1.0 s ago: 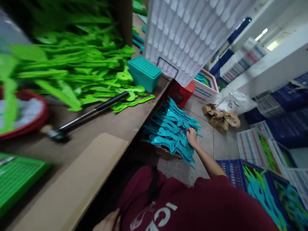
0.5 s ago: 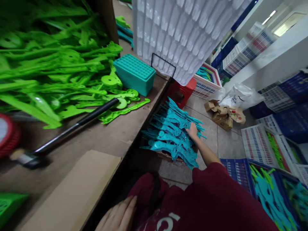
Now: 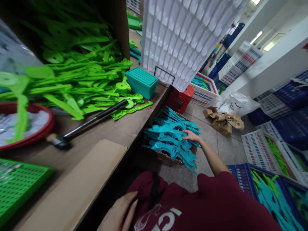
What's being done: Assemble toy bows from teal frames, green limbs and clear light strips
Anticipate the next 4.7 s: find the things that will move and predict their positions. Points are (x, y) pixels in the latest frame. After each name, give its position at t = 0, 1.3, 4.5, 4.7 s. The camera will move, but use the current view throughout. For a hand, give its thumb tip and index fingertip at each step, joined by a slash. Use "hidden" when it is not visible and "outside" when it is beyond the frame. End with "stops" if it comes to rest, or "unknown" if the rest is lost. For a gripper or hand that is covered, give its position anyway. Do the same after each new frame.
left hand: (136, 205)/(137, 194) (155, 146)/(156, 145) unknown
right hand: (181, 135)/(180, 132) (186, 119)/(186, 115) unknown

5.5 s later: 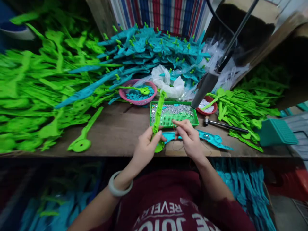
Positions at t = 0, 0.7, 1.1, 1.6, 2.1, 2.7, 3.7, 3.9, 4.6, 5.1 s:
teal bow frame: (198, 135) (198, 135) (198, 135) (185, 137) (198, 137) stops
green bow limb with round hub: (157, 122) (168, 135) (162, 134) (143, 123) (140, 125) (144, 117) (153, 130) (155, 128) (146, 127) (161, 140)
left hand: (161, 132)/(163, 132) (165, 143)/(170, 138) (164, 141)/(166, 142) (148, 133)/(148, 130) (138, 137)/(140, 128) (143, 128)/(145, 123) (159, 133)/(161, 129) (161, 133)/(162, 127) (151, 130)/(151, 119) (170, 142)/(170, 126)
right hand: (176, 128)/(169, 124) (165, 146)/(169, 147) (167, 147)/(169, 142) (176, 134)/(174, 132) (170, 164)/(162, 162) (167, 133)/(165, 123) (164, 160)/(151, 163) (172, 158)/(160, 158) (176, 142)/(170, 144) (174, 128)/(175, 132)

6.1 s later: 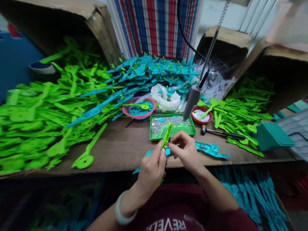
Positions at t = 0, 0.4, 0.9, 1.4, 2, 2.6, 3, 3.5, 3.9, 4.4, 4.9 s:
green bow limb with round hub: (164, 148) (162, 146) (162, 145) (162, 146) (162, 147) (161, 149) (160, 149) (158, 149) (157, 150) (158, 152) (160, 156)
left hand: (163, 151)/(166, 140) (161, 150)/(165, 139) (160, 151)/(165, 139) (162, 151)/(165, 140) (162, 154)/(163, 139) (160, 154)/(162, 143) (160, 154)/(161, 145) (159, 154)/(160, 143) (158, 156)/(161, 146) (157, 155)/(165, 151) (158, 159)/(166, 162)
right hand: (166, 145)/(172, 144) (165, 147)/(168, 142) (166, 143)/(165, 147) (167, 147)/(161, 146) (168, 147)/(167, 151) (164, 147)/(165, 151) (164, 146)/(163, 150) (162, 147)/(159, 149) (161, 149)/(158, 149) (159, 150)/(160, 150) (161, 151)/(165, 146)

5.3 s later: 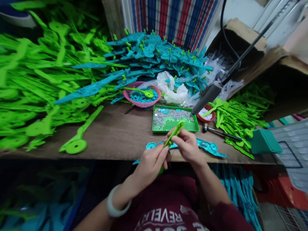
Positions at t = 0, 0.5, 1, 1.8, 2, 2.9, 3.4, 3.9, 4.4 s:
teal bow frame: (198, 143) (198, 143) (187, 143) stops
green bow limb with round hub: (167, 144) (112, 135) (136, 139) (139, 139) (139, 140) (140, 141) (136, 140) stops
left hand: (166, 150)/(169, 157) (127, 141)/(123, 136) (147, 144)/(143, 147) (139, 148)/(146, 143) (141, 146)/(144, 147) (149, 154)/(150, 152) (152, 152)/(146, 153) (150, 150)/(154, 149) (151, 153)/(154, 153)
right hand: (173, 137)/(167, 136) (135, 143)/(135, 129) (160, 146)/(158, 149) (155, 150)/(155, 154) (157, 149)/(157, 153) (153, 153)/(153, 156) (159, 150)/(157, 153) (162, 147)/(157, 150) (161, 147)/(158, 149)

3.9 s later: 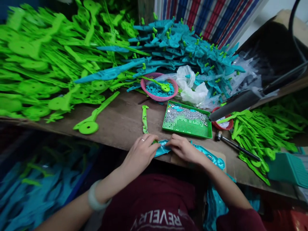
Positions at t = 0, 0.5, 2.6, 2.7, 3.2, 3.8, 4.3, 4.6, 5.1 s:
teal bow frame: (193, 148) (195, 148) (189, 152) (191, 152) (191, 151) (197, 155) (199, 150) (200, 150) (203, 157)
green bow limb with round hub: (146, 132) (146, 133) (146, 134) (146, 134) (146, 134) (152, 139) stops
clear light strip: hidden hidden hidden hidden (157, 156) (137, 138) (141, 141) (144, 142) (146, 139)
left hand: (157, 147)/(161, 147) (157, 150)/(160, 152) (172, 152)/(179, 151) (175, 155)/(180, 156) (170, 169)/(172, 175) (139, 143)/(144, 139) (144, 144)/(151, 138) (147, 142)/(152, 139) (150, 142)/(146, 146)

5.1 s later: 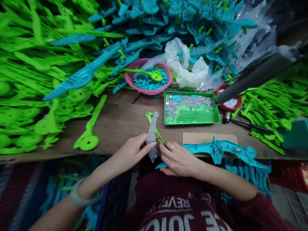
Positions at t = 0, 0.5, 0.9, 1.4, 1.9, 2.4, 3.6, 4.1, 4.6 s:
teal bow frame: (216, 150) (218, 145) (220, 143) (220, 143) (219, 144) (218, 142) hidden (211, 144) (211, 144)
clear light strip: (152, 137) (151, 139) (157, 136) (157, 136) (160, 136) (158, 136) (151, 138) stops
green bow limb cover: hidden hidden hidden hidden hidden hidden outside (71, 88) (166, 202)
left hand: (155, 143)/(152, 146) (161, 146)/(159, 142) (166, 141)/(158, 141) (163, 139)/(153, 142) (165, 140)/(165, 141) (161, 136)/(156, 119) (27, 9)/(15, 4) unknown
right hand: (159, 170)/(161, 156) (172, 168)/(169, 139) (173, 165)/(168, 142) (175, 145)/(176, 147) (174, 146)/(173, 144) (171, 156)/(168, 145) unknown

